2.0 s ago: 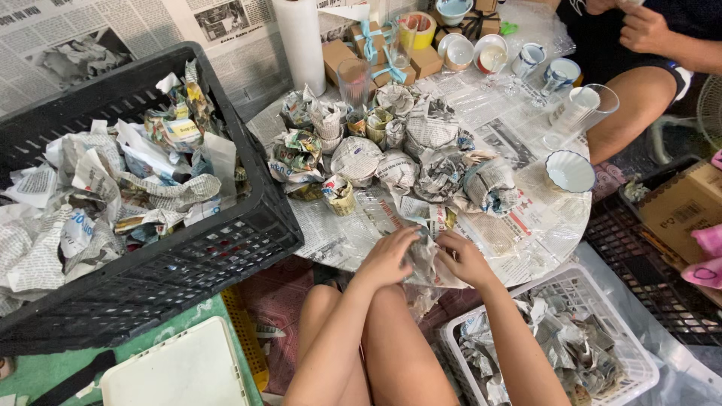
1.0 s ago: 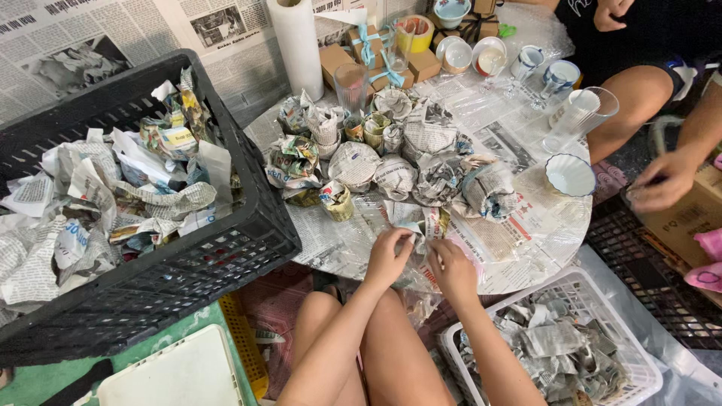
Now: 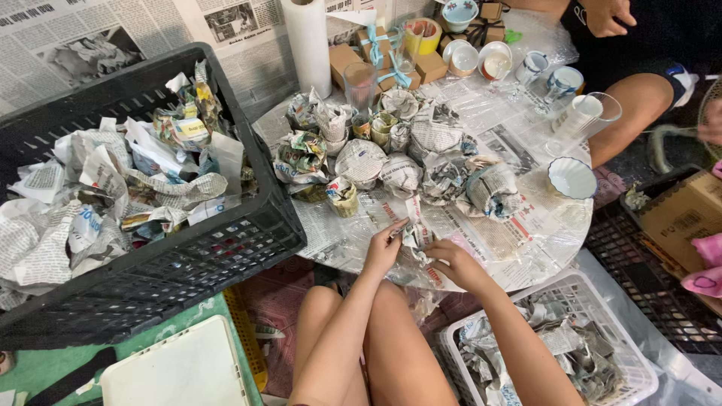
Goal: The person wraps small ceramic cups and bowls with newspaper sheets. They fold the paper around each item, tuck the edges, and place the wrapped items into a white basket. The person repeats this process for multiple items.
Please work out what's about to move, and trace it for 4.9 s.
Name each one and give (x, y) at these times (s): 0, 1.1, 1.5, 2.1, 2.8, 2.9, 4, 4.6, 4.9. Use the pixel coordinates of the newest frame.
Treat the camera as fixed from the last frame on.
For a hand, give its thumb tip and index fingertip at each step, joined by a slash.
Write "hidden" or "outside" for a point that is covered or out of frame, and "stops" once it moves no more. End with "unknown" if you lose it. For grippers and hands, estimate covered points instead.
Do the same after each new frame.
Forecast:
left hand: (401, 235)/(406, 221) (416, 243)/(411, 221) (420, 244)/(415, 223) (423, 243)/(410, 218) (407, 231)/(406, 222) (415, 239)/(410, 223) (411, 242)/(403, 227) (411, 262)/(411, 250) (415, 258)/(406, 232)
right hand: (431, 268)/(425, 256) (443, 242)/(451, 218) (429, 221)/(429, 219) (427, 235)/(429, 224) (418, 246)/(413, 234) (419, 243)/(415, 233) (422, 232)/(423, 224) stops

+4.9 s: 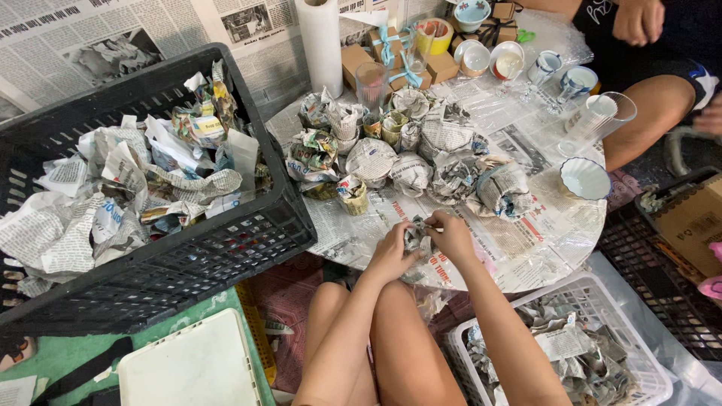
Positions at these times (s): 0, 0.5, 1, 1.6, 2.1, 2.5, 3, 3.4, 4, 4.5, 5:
small cup wrapped in newspaper: (416, 237) (418, 241) (426, 244) (420, 246) (422, 243) (421, 239) (428, 241) (427, 241) (421, 243) (423, 245) (543, 232)
left hand: (420, 255)/(412, 229) (423, 260)/(415, 223) (419, 262)/(425, 225) (416, 262)/(416, 236) (419, 253)/(415, 244) (421, 267)/(420, 251) (421, 263)/(418, 252) (421, 264)/(418, 252) (420, 259)/(418, 227) (422, 264)/(428, 225) (466, 259)/(481, 227)
right hand: (426, 231)/(429, 224) (425, 234)/(429, 218) (431, 232)/(432, 224) (427, 239)/(427, 233) (426, 228)/(422, 221) (427, 237)/(423, 228) (421, 226)/(421, 223) (420, 229)/(420, 223) (426, 258)/(420, 231) (427, 264)/(427, 229) (531, 242)/(565, 226)

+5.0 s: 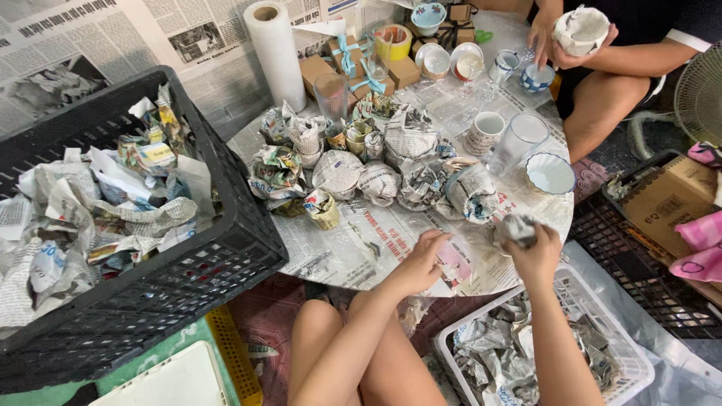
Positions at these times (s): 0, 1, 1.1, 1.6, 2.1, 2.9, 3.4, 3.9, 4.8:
small cup wrapped in newspaper: (516, 231) (515, 187) stops
white patterned ceramic cup: (484, 132) (484, 132) (484, 132) (485, 128) (466, 120) (352, 237) stops
crumpled black-and-white newspaper sheet: hidden hidden hidden hidden hidden hidden hidden (529, 369) (491, 319)
left hand: (440, 267)/(451, 233) (446, 256)/(445, 227) (439, 246)/(437, 219) (398, 231)/(403, 211) (388, 235)/(389, 215) (349, 265)/(333, 243) (365, 290)/(359, 272) (519, 373)/(522, 363) (462, 330)/(469, 324)
right hand: (505, 242)/(536, 223) (511, 211)/(530, 180) (522, 203)/(526, 179) (467, 136)/(474, 133) (461, 141)/(464, 138) (350, 260)/(347, 248) (415, 320)/(419, 297) (525, 360)/(536, 352) (502, 347)/(523, 340)

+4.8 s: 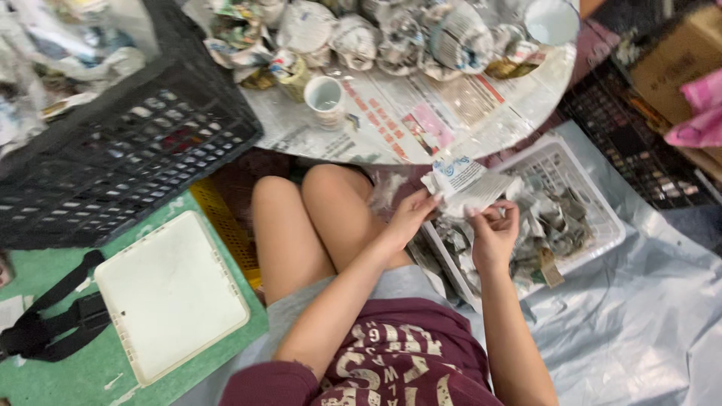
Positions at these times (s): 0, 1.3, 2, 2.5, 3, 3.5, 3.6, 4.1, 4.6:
white patterned ceramic cup: (326, 101) (326, 101) (326, 101) (326, 101) (326, 101) (357, 88) (357, 91) (340, 86) (340, 86)
crumpled black-and-white newspaper sheet: (465, 187) (226, 160) (267, 186) (314, 187) (301, 179) (316, 161) (313, 160) (253, 160) outside
left hand: (436, 200)/(444, 195) (180, 190)/(189, 185) (228, 220)/(152, 219) (274, 199)/(211, 178) (280, 190)/(211, 180) (286, 173)/(264, 147) (286, 174)/(265, 147) (255, 180)/(203, 149) (68, 139)/(49, 122)
right hand: (473, 212)/(494, 204) (270, 161)/(263, 162) (315, 166)/(306, 157) (335, 160)/(338, 148) (328, 139)/(332, 111) (349, 112)/(360, 95) (350, 111)/(361, 93) (293, 162)/(286, 145) (27, 40)/(17, 37)

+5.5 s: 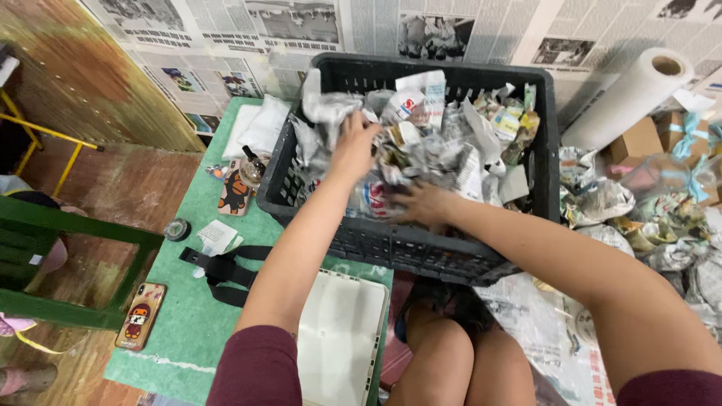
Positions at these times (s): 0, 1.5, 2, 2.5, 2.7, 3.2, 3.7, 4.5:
newspaper sheet with colour pictures: hidden (397, 159) (446, 141) (518, 273) (561, 318) (585, 365) (567, 360) (533, 355)
left hand: (377, 153)/(381, 129) (378, 170)/(382, 153) (425, 161)/(414, 123) (479, 268)/(474, 252) (496, 299)/(507, 295) (538, 343)/(539, 340) (519, 323)/(529, 316) (476, 313)/(475, 307)
right hand: (425, 223)/(394, 218) (417, 151)/(418, 146) (462, 103)/(476, 119) (577, 304)/(569, 292) (627, 360)/(628, 345) (596, 405)/(655, 379) outside (614, 386)/(595, 379)

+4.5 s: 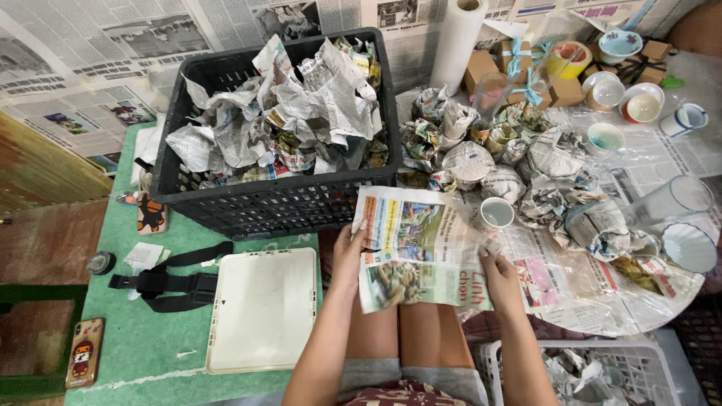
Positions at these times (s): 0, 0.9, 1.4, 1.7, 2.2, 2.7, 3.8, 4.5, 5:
white patterned ceramic cup: (493, 217) (496, 218) (540, 235) (580, 246) (527, 252) (523, 272) (506, 272) (532, 280) (514, 271)
newspaper sheet with colour pictures: (421, 250) (428, 257) (433, 246) (492, 248) (494, 252) (490, 252) (490, 255) (497, 258) (496, 247)
left hand: (363, 228)/(366, 227) (458, 282)/(447, 262) (460, 273)/(469, 257) (503, 298)/(527, 285) (499, 303)/(490, 265) (488, 291)/(476, 277) (474, 279)/(476, 280) (474, 271)/(477, 276) (479, 278)/(471, 274)
right hand: (485, 254)/(476, 257) (487, 236)/(500, 222) (529, 256)/(542, 249) (566, 271)/(581, 266) (529, 263)/(534, 254) (531, 268)/(523, 261) (520, 266)/(525, 261) (540, 274)/(532, 270) (515, 262)/(528, 253)

